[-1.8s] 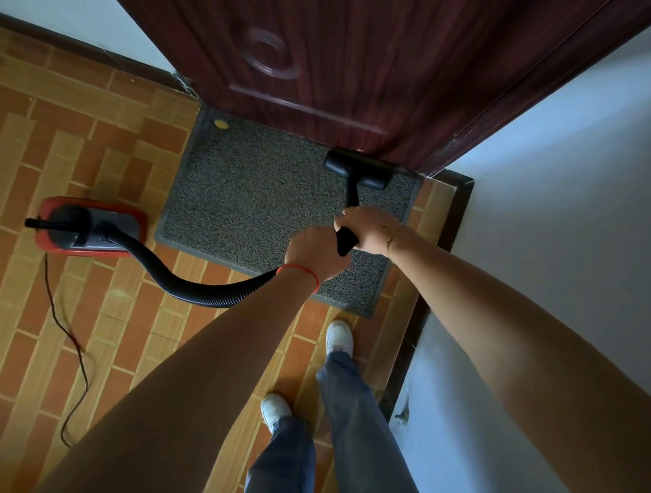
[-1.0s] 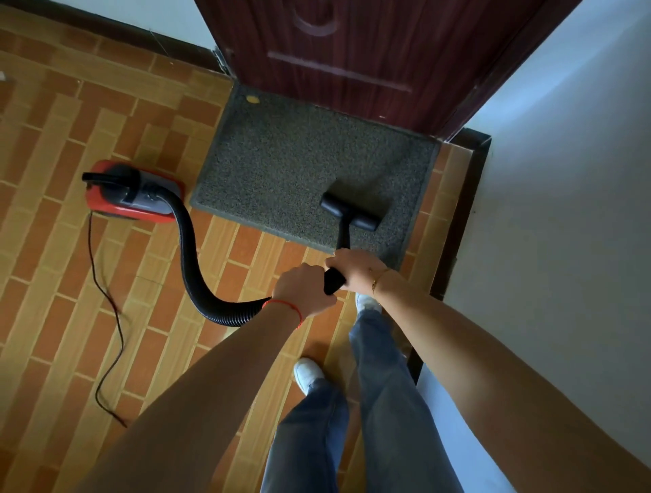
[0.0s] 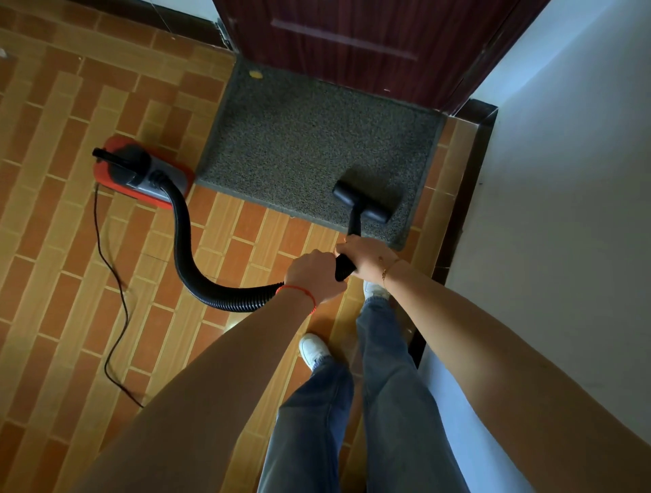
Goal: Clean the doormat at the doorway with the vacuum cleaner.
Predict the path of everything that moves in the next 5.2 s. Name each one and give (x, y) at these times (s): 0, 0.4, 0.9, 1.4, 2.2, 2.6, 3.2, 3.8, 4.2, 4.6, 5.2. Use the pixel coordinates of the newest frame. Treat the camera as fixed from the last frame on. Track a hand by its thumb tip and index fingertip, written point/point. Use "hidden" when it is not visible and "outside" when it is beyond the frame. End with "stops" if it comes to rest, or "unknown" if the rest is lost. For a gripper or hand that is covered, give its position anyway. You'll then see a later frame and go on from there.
black vacuum wand with hose and floor nozzle: (355, 223) (395, 154) (431, 81) (438, 69) (388, 185) (358, 248) (363, 246) (416, 139) (433, 93) (427, 85) (344, 172)
left hand: (337, 277)/(329, 273) (379, 208)/(373, 208) (424, 133)/(414, 132) (432, 119)/(420, 121) (370, 245)/(361, 241) (338, 310)/(328, 305) (341, 306)/(332, 302) (399, 197)/(392, 197) (420, 149)/(412, 148) (412, 139)/(402, 138) (322, 233)/(312, 235)
right hand: (348, 260)/(346, 261) (388, 196)/(382, 199) (426, 121)/(420, 128) (430, 115)/(430, 119) (377, 231)/(376, 234) (346, 288)/(344, 288) (353, 285)/(347, 284) (406, 180)/(398, 184) (423, 137)/(414, 140) (415, 123)/(407, 127) (334, 210)/(325, 213)

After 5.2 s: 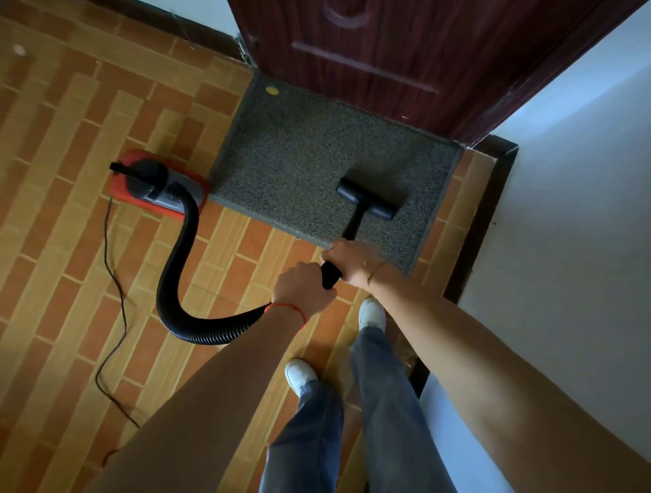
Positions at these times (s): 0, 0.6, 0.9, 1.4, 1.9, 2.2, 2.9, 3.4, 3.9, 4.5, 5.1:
black vacuum wand with hose and floor nozzle: (354, 223) (274, 311) (247, 326) (253, 303) (284, 256) (306, 209) (347, 109) (314, 144) (242, 212) (218, 225) (255, 127)
left hand: (326, 287)/(316, 288) (241, 379)/(232, 384) (218, 393)/(208, 393) (232, 371)/(223, 372) (267, 319)/(257, 323) (293, 273)/(283, 276) (344, 167)/(336, 168) (295, 205)/(287, 204) (214, 280)/(203, 280) (192, 292)/(183, 294) (237, 189)/(229, 190)
right hand: (341, 260)/(331, 261) (263, 345)/(254, 345) (240, 360)/(232, 360) (256, 338)/(244, 336) (291, 290)/(275, 289) (311, 246)/(298, 249) (350, 154)/(342, 156) (312, 188)/(300, 188) (240, 255)/(227, 255) (217, 264)/(203, 263) (253, 170)/(240, 171)

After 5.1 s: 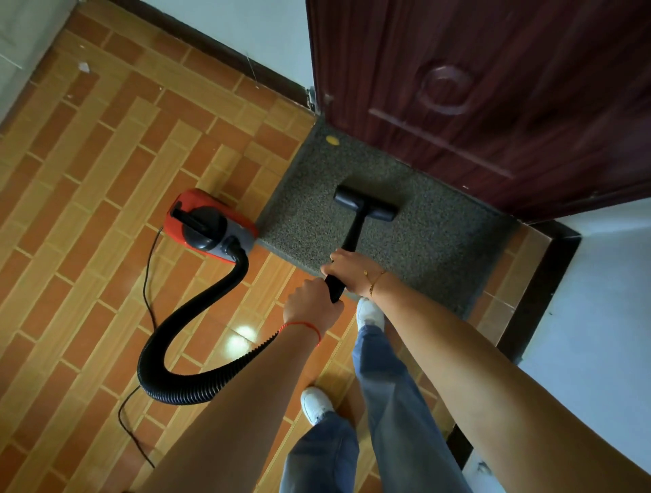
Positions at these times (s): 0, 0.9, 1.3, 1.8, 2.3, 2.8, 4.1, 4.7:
black vacuum wand with hose and floor nozzle: (354, 232) (362, 165) (303, 229) (250, 312) (254, 289) (282, 192) (287, 197) (257, 326)
left hand: (333, 299)/(324, 298) (345, 225)/(340, 225) (286, 296)/(277, 298) (221, 387)/(212, 388) (233, 355)/(223, 358) (253, 249)/(244, 251) (253, 257)/(245, 261) (214, 389)/(205, 390)
right hand: (343, 272)/(328, 268) (349, 202)/(340, 204) (295, 268)/(284, 268) (242, 349)/(230, 349) (252, 322)/(242, 322) (268, 226)/(263, 229) (270, 235)/(269, 237) (238, 359)/(236, 361)

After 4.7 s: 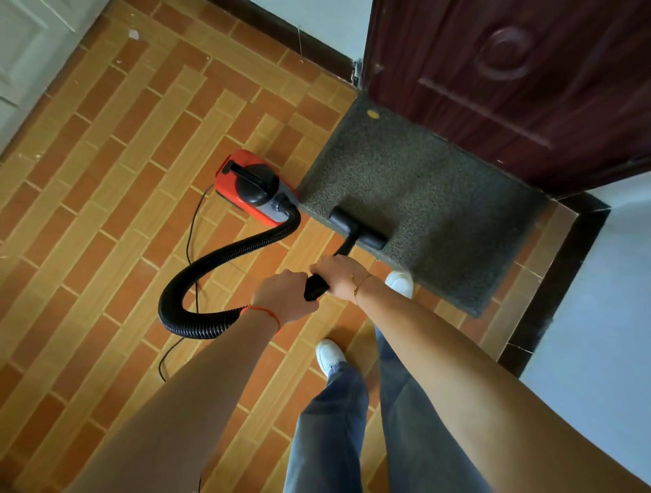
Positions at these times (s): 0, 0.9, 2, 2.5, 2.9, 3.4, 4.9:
black vacuum wand with hose and floor nozzle: (347, 246) (439, 185) (511, 134) (485, 228) (450, 308) (456, 317) (597, 172)
left hand: (311, 298)/(302, 298) (409, 228)/(401, 228) (487, 177)/(476, 176) (458, 276)/(446, 271) (419, 358)/(408, 350) (423, 367)/(416, 361) (583, 217)/(570, 216)
right hand: (326, 277)/(322, 280) (419, 214)/(414, 218) (489, 165)/(486, 170) (462, 259)/(458, 263) (423, 338)/(419, 337) (431, 345)/(426, 345) (574, 204)/(568, 207)

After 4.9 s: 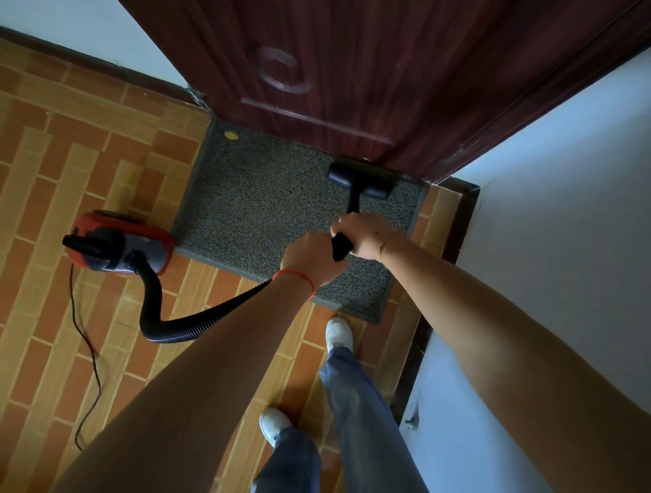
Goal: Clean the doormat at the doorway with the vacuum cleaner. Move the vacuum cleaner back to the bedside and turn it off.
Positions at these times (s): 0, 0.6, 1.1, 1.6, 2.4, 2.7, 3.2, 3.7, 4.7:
black vacuum wand with hose and floor nozzle: (354, 200) (319, 313) (286, 396) (314, 365) (390, 234) (391, 221) (304, 287) (144, 320) (6, 269)
left hand: (338, 258)/(329, 257) (295, 373)/(284, 368) (249, 459)/(241, 450) (282, 425)/(274, 416) (357, 290)/(352, 277) (355, 275)/(351, 261) (272, 305)/(272, 293) (72, 327)/(71, 310) outside
right hand: (347, 235)/(343, 239) (310, 345)/(304, 348) (268, 421)/(267, 424) (301, 393)/(295, 393) (373, 265)/(365, 265) (371, 252)/(366, 252) (304, 288)/(309, 287) (167, 324)/(164, 315) (43, 281)/(41, 267)

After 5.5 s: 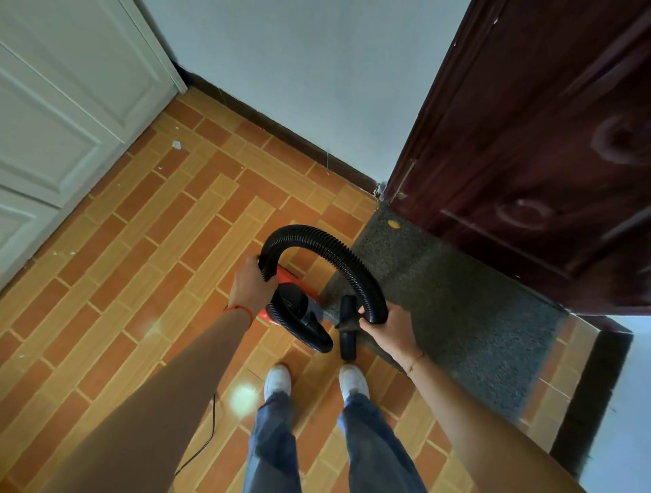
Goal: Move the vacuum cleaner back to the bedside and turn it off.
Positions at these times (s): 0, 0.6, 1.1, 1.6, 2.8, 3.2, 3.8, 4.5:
black vacuum wand with hose and floor nozzle: (372, 310) (352, 311) (320, 307) (312, 285) (308, 273) stops
red and black canister vacuum cleaner: (291, 299) (291, 299) (291, 299) (291, 299) (291, 299) (291, 299) (291, 299) (273, 306)
left hand: (273, 276)/(258, 256) (265, 303)/(261, 293) (281, 295)/(279, 283) (273, 286)/(278, 270) (256, 299)/(255, 275) (258, 303)/(258, 280) (265, 298)/(267, 281) (269, 304)/(271, 298)
right hand: (362, 323)/(364, 316) (339, 307)/(352, 295) (292, 317)/(329, 282) (293, 297)/(319, 263) (292, 286)/(311, 261) (289, 283)/(306, 260) stops

